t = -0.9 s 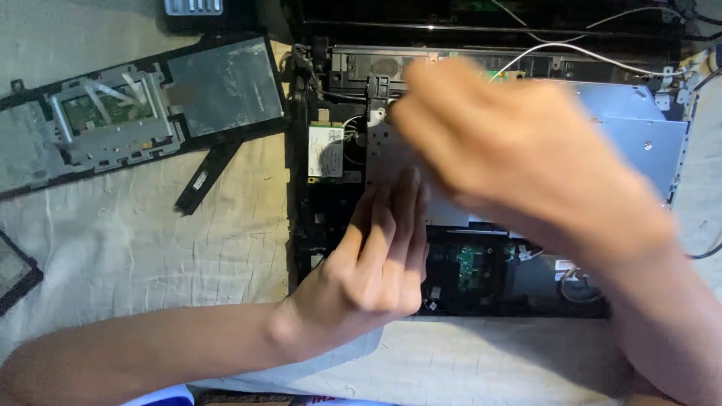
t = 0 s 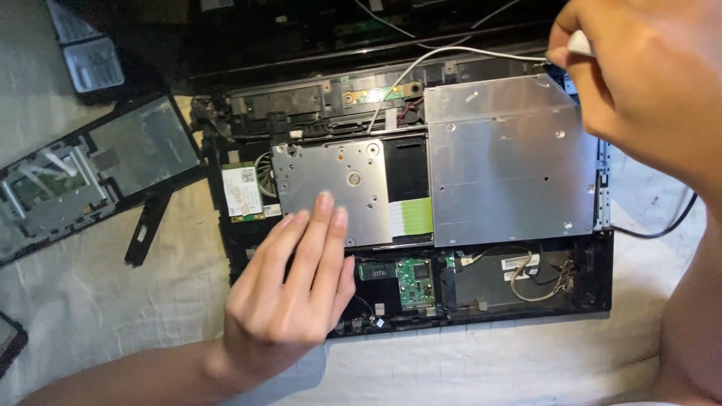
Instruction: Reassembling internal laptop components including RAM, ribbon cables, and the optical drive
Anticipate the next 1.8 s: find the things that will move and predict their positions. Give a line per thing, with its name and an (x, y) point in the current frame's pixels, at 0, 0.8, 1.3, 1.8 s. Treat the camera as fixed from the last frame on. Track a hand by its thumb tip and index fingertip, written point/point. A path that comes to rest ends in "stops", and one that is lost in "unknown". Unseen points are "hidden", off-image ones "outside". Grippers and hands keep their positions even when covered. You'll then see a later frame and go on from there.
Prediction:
small perforated metal cover plate: (333, 192) (335, 185) (235, 96) (193, 83)
white-handled screwdriver: (580, 44) (580, 28) (566, 27) (570, 21)
left hand: (347, 258)/(340, 213) (357, 246)/(319, 146) (157, 146)/(229, 149) (145, 101)/(154, 190)
right hand: (585, 45)/(570, 58) (560, 23)/(570, 34) (554, 20)/(553, 37) (539, 21)/(546, 57)

